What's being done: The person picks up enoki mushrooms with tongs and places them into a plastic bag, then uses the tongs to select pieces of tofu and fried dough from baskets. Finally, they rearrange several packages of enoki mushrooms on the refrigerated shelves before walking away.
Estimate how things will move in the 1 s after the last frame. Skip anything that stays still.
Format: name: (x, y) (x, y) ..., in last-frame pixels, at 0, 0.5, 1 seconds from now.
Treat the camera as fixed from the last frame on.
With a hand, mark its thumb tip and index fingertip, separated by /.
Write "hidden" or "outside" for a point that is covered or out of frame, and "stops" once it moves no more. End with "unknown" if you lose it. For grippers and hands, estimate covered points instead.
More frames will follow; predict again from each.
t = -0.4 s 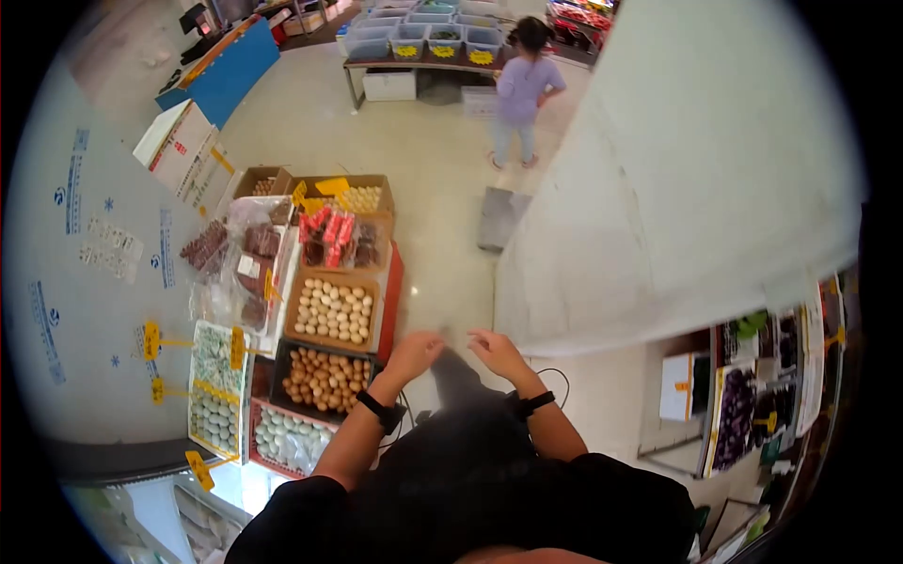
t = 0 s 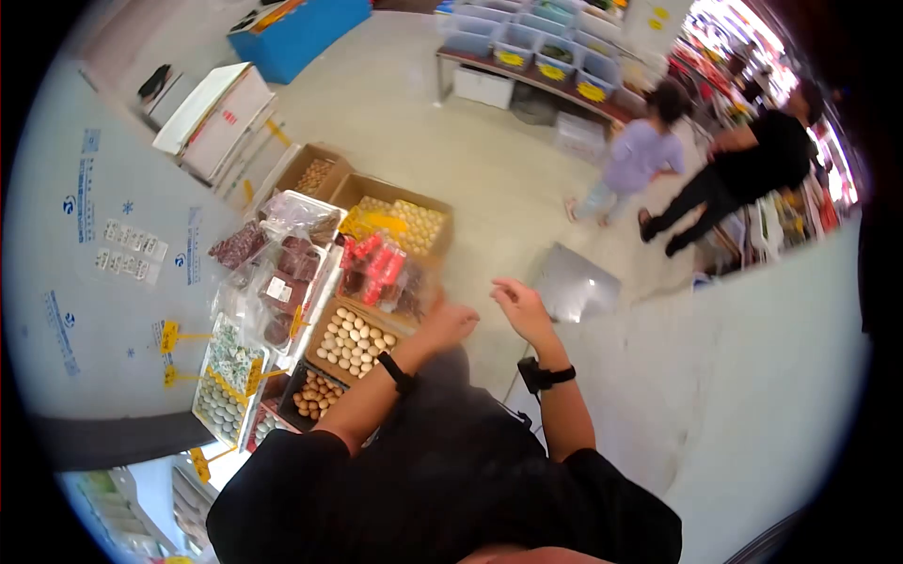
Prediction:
left hand: (473, 324)/(475, 320) (430, 117)/(430, 119) (386, 96)/(385, 102)
right hand: (498, 294)/(496, 283) (498, 121)/(494, 121) (464, 47)/(459, 50)

